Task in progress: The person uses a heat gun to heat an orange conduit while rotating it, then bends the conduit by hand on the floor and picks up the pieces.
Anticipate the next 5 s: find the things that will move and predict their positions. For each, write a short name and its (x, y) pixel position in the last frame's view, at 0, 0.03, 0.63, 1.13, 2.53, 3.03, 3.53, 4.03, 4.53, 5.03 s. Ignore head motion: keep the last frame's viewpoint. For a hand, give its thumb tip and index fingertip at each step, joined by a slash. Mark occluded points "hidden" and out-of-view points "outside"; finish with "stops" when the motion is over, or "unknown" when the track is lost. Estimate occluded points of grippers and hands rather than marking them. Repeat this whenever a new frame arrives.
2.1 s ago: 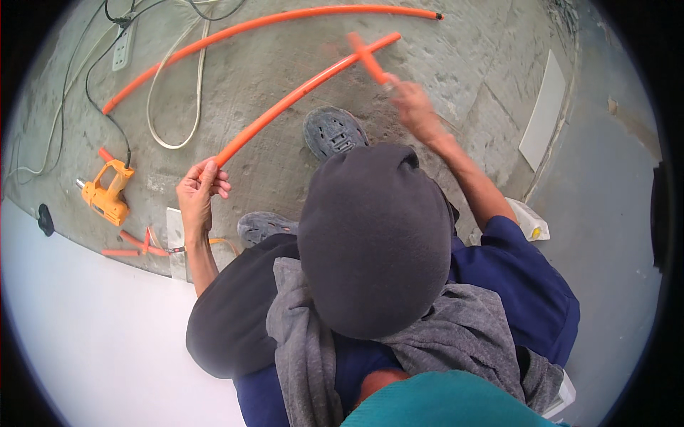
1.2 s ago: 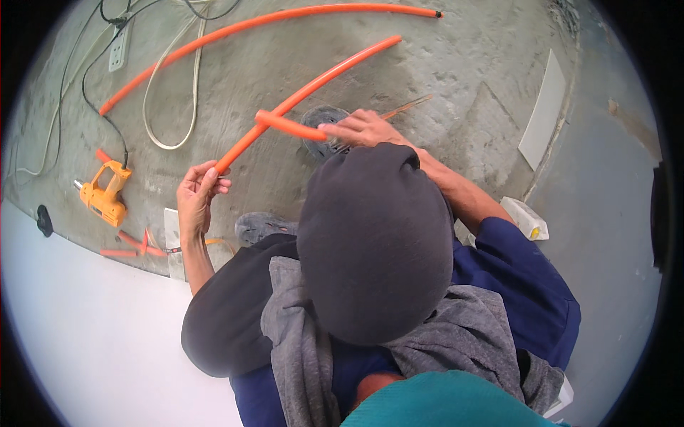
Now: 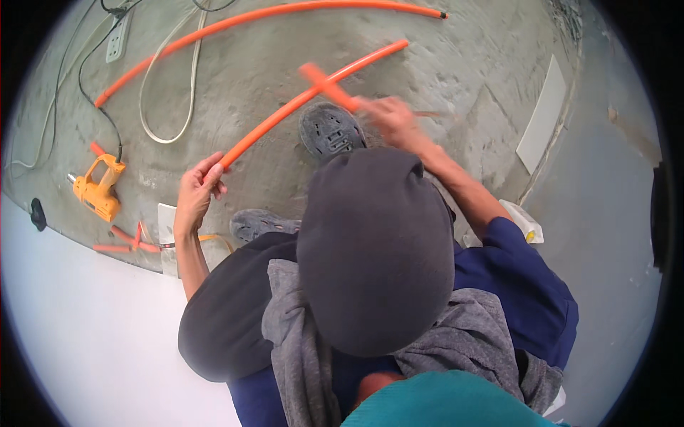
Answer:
long orange conduit: (305, 97) (303, 99) (304, 91) (311, 87) (249, 42) (248, 42) (253, 40) (245, 42) (245, 37) (189, 27)
saw blade with orange pipe handle: (361, 107) (375, 98) (368, 102) (333, 131) (350, 19) (322, 52) (338, 31) (365, 10) outside (276, 19)
left hand: (220, 163)/(223, 154) (220, 164)/(225, 155) (237, 149)/(239, 138) (233, 146)/(241, 149) (193, 113)/(191, 110) (191, 113)/(190, 124) (191, 111)/(202, 128) (187, 109)/(204, 130) (192, 109)/(208, 126) (153, 151)/(184, 162)
right hand: (365, 128)/(347, 108) (384, 117)/(370, 95) (382, 115)/(367, 93) (353, 134)/(328, 116) (356, 33)/(340, 10) (333, 57)/(313, 33) (352, 40)/(332, 19) (366, 17)/outside outside outside

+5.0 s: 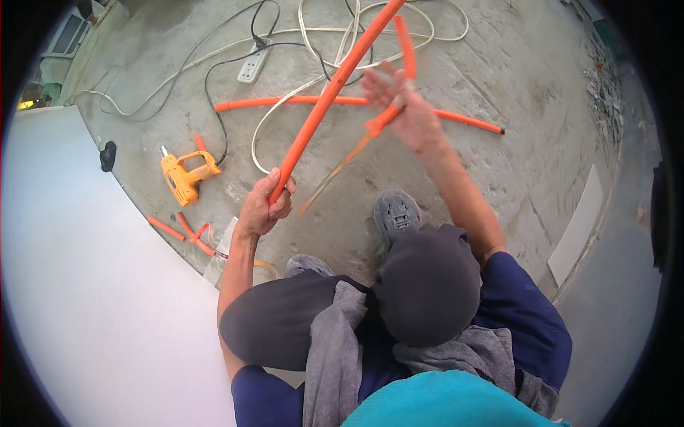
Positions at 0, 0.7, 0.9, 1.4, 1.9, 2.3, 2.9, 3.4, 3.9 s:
long orange conduit: (331, 91) (298, 158) (241, 208) (215, 176) (174, 193) (158, 309) outside hidden hidden
saw blade with orange pipe handle: (391, 112) (459, 44) (464, 55) (343, 129) (278, 172) (342, 422) outside hidden hidden
left hand: (271, 167)/(291, 188) (238, 248)/(253, 258) (237, 258)/(250, 260) (212, 229)/(229, 232) (190, 275)/(206, 282) (221, 406)/(248, 413) outside unknown
right hand: (405, 70)/(383, 64) (460, 8)/(452, 8) (462, 12)/(463, 21) (328, 139)/(337, 137) (257, 202)/(273, 177) outside/(345, 412) outside unknown

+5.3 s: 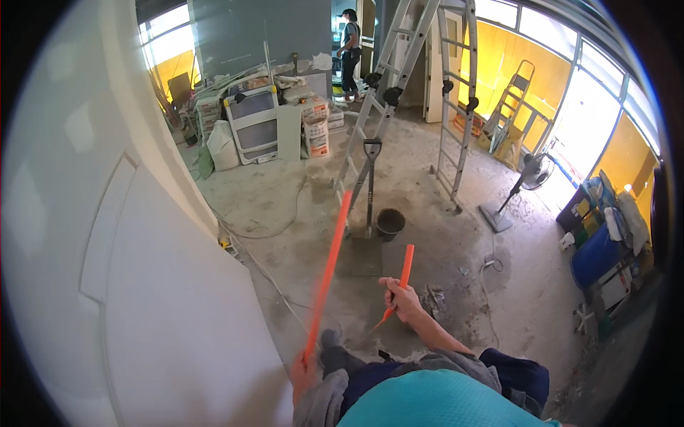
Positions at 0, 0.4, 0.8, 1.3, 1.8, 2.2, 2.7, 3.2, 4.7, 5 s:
long orange conduit: (328, 278) (353, 203) (348, 205) (312, 149) (317, 142) (316, 120) (277, 112) (230, 116) (178, 122) (174, 121)
saw blade with orange pipe handle: (399, 299) (354, 240) (364, 189) (363, 138) (349, 124) (313, 133) (302, 88) (250, 104) (179, 101) (183, 112)
left hand: (309, 354)/(309, 355) (306, 267)/(304, 267) (296, 245)/(294, 247) (258, 174)/(254, 173) (272, 173)/(272, 180) (287, 140)/(287, 147) (251, 142)/(252, 149) (226, 130)/(230, 137) (187, 129)/(190, 132) (187, 127)/(190, 130)
right hand: (388, 276)/(380, 280) (351, 222)/(342, 219) (367, 171)/(361, 172) (368, 125)/(362, 125) (343, 117)/(341, 121) (306, 129)/(304, 133) (298, 83)/(297, 86) (245, 102)/(246, 106) (176, 97)/(174, 101) (177, 111)/(174, 116)

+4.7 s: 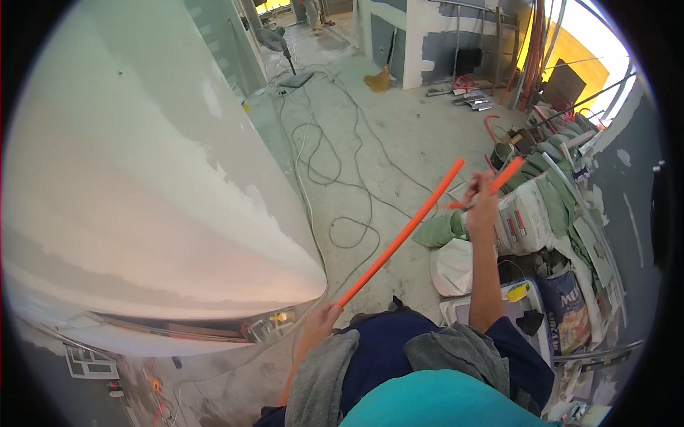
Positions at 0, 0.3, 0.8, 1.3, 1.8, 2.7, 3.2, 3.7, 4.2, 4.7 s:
long orange conduit: (404, 234) (411, 210) (412, 243) (411, 202) (434, 230) (406, 147) (377, 115) (331, 98) (301, 52) (264, 23)
saw blade with orange pipe handle: (478, 196) (415, 256) (503, 177) (423, 260) (483, 189) (404, 180) (420, 90) (394, 82) (316, 61) (271, 26)
left hand: (338, 306)/(343, 309) (365, 291)/(367, 296) (361, 316)/(357, 318) (380, 291)/(385, 298) (374, 302)/(376, 304) (374, 204)/(377, 212) (334, 155)/(337, 165) (321, 119)/(320, 129) (305, 73)/(310, 77) (271, 45)/(269, 49)
right hand: (486, 175)/(474, 172) (416, 229)/(405, 221) (508, 153)/(499, 153) (421, 235)/(407, 227) (484, 162)/(472, 159) (400, 159)/(389, 161) (418, 74)/(415, 76) (386, 76)/(387, 83) (307, 57)/(305, 63) (263, 22)/(259, 27)

